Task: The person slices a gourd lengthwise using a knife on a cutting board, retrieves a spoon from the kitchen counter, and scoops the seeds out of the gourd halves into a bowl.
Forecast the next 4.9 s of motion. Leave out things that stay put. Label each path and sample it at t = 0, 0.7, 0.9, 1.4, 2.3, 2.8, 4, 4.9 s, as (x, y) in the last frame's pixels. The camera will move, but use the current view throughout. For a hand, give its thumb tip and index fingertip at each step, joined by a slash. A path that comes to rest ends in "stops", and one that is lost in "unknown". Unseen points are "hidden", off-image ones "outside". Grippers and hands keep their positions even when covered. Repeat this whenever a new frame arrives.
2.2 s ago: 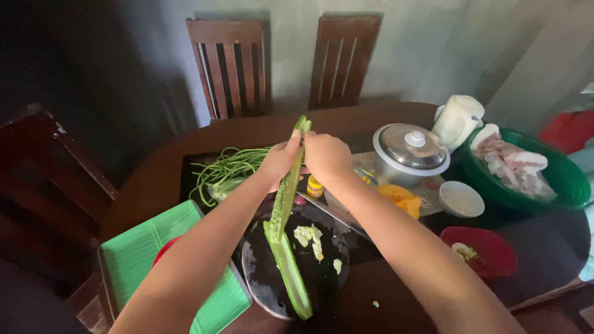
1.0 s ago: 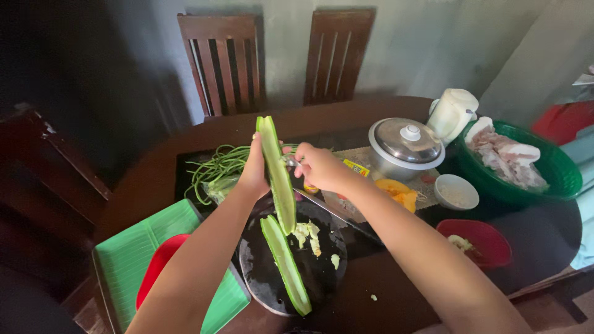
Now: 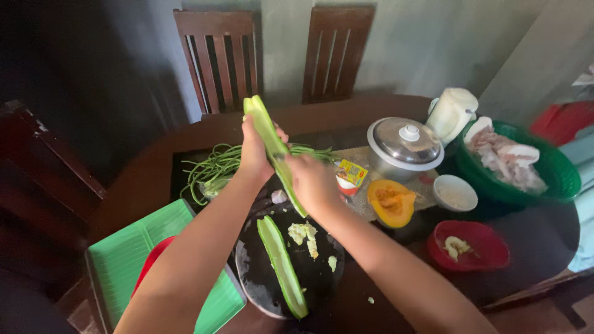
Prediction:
green bitter gourd half: (275, 156) (284, 188) (261, 215) (272, 252) (270, 259) (272, 258) (273, 263) (268, 227)
metal spoon: (286, 158) (303, 141) (311, 164) (319, 228) (322, 231) (334, 228) (327, 232) (319, 201)
left hand: (249, 116)/(275, 128) (284, 156)/(285, 143) (295, 176)/(298, 169) (295, 238)/(293, 246) (288, 250)/(288, 258) (289, 251)/(289, 259) (288, 251)/(291, 257) (279, 183)/(285, 196)
right hand: (296, 168)/(287, 157) (314, 141)/(307, 134) (316, 163)/(315, 161) (318, 228)/(321, 226) (305, 234)/(308, 239) (314, 236)/(318, 239) (302, 239)/(308, 242) (321, 198)/(316, 194)

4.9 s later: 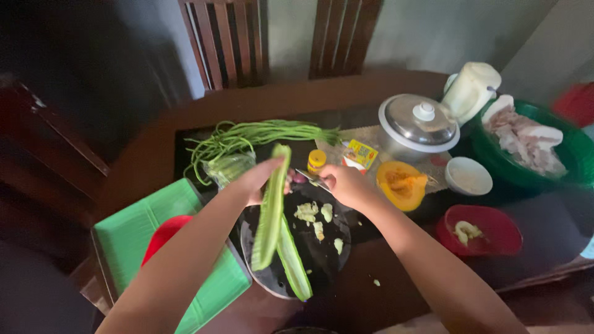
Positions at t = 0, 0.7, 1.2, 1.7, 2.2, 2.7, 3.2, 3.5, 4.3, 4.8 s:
green bitter gourd half: (271, 208) (279, 154) (283, 156) (293, 152) (285, 141) (283, 129) (249, 103) (264, 210) (261, 233) (261, 233)
metal spoon: (323, 184) (301, 170) (284, 145) (306, 142) (305, 170) (307, 157) (319, 190) (353, 210) (358, 234) (341, 226)
left hand: (283, 163)/(289, 177) (258, 102)/(273, 116) (270, 100)/(286, 115) (274, 101)/(291, 115) (259, 100)/(280, 110) (267, 100)/(270, 103) (254, 103)/(263, 109) (267, 201)/(258, 205) (324, 203)/(329, 197) (295, 206)/(299, 194)
right hand: (326, 181)/(321, 176) (306, 176)/(301, 170) (292, 158)/(284, 148) (309, 142)/(309, 143) (299, 167)/(302, 181) (307, 159)/(303, 165) (315, 184)/(318, 195) (329, 188)/(330, 190) (336, 214)/(332, 217) (331, 238)/(339, 230)

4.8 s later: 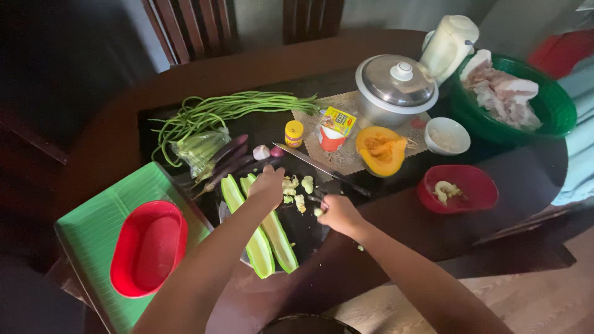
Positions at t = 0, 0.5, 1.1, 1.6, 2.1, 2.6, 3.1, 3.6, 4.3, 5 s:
metal spoon: (325, 203) (306, 183) (309, 210) (462, 184) (431, 173) (345, 211) (363, 231) (282, 193) (310, 200) (448, 168)
pile of gourd seeds and pulp: (296, 190) (292, 191) (289, 181) (434, 168) (432, 189) stops
left hand: (277, 190)/(279, 178) (291, 219)/(282, 175) (285, 198)/(281, 177) (426, 184)/(414, 173) (401, 184)/(398, 178) (306, 191)/(307, 189) (253, 184)/(256, 177) (266, 201)/(260, 196) (256, 203)/(259, 196) (415, 187)/(413, 183)
right hand: (317, 217)/(323, 208) (295, 198)/(300, 187) (290, 188)/(291, 186) (428, 173)/(423, 171) (435, 195)/(442, 186) (354, 228)/(349, 219) (348, 233)/(347, 231) (279, 203)/(280, 192) (289, 195)/(293, 195) (443, 185)/(445, 179)

